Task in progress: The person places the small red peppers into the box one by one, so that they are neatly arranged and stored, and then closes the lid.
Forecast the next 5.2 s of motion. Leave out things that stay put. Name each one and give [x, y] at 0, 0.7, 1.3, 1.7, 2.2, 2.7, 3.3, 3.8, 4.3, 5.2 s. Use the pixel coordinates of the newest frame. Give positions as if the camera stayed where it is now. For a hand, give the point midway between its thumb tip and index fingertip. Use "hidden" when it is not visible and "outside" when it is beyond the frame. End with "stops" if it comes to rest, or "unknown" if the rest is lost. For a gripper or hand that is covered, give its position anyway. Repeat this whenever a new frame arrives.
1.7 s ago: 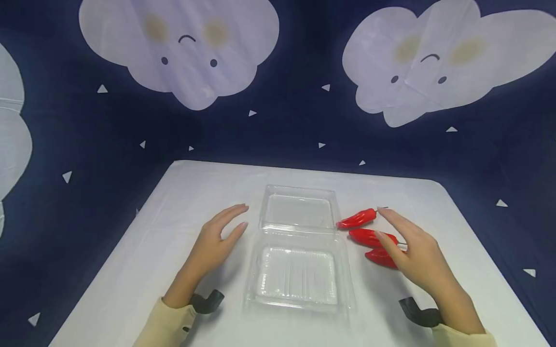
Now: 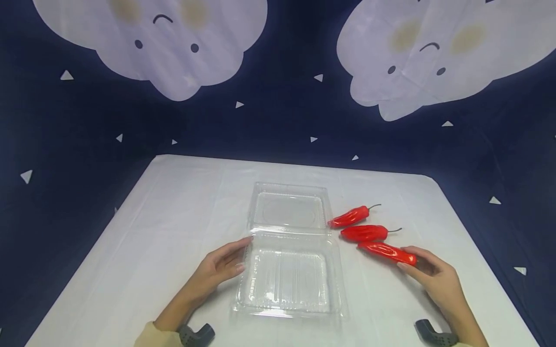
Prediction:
small red pepper: [389, 253] [359, 245] [295, 254] [289, 257] [283, 258] stops
right hand: [402, 257] [373, 246] [309, 254] [300, 258] [300, 261] [306, 252] [357, 226] [379, 228] [373, 234] [370, 231]

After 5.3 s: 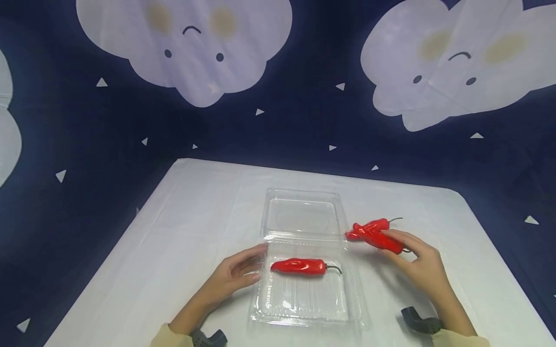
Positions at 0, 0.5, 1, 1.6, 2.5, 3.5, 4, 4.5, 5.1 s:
small red pepper: [380, 240] [335, 252] [305, 278] [300, 281] [303, 300] stops
small red pepper: [372, 227] [372, 227] [372, 227] [372, 227] [372, 227] [367, 232] [366, 235] [386, 239] [364, 243]
right hand: [384, 243] [341, 254] [313, 281] [308, 285] [394, 228] [377, 230] [376, 234] [399, 238] [378, 244]

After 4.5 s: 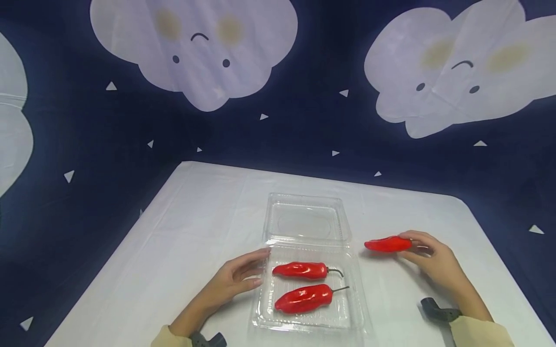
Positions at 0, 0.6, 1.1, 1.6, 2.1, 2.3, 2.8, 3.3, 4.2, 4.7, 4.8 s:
small red pepper: [388, 245] [366, 248] [310, 278] [303, 286] stops
clear plastic clamshell box: [308, 264] [308, 264] [308, 264] [308, 264] [308, 264] [308, 264] [308, 264] [307, 263] [313, 269] [308, 293] [308, 293]
left hand: [265, 269] [265, 268] [264, 268] [265, 268] [265, 268] [265, 268] [265, 268] [265, 268] [267, 267] [254, 254] [255, 258]
right hand: [401, 245] [380, 250] [326, 279] [322, 283] [343, 257] [361, 236] [366, 227] [359, 225] [392, 243] [384, 270] [381, 274]

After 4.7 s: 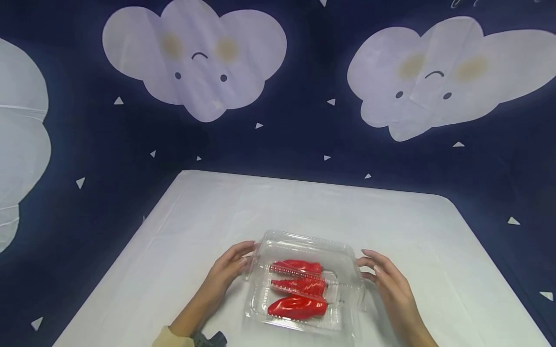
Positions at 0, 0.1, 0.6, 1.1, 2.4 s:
left hand: [251, 251] [252, 254] [252, 274] [255, 283] [252, 295]
right hand: [372, 260] [370, 265] [366, 290] [362, 318] [363, 310]

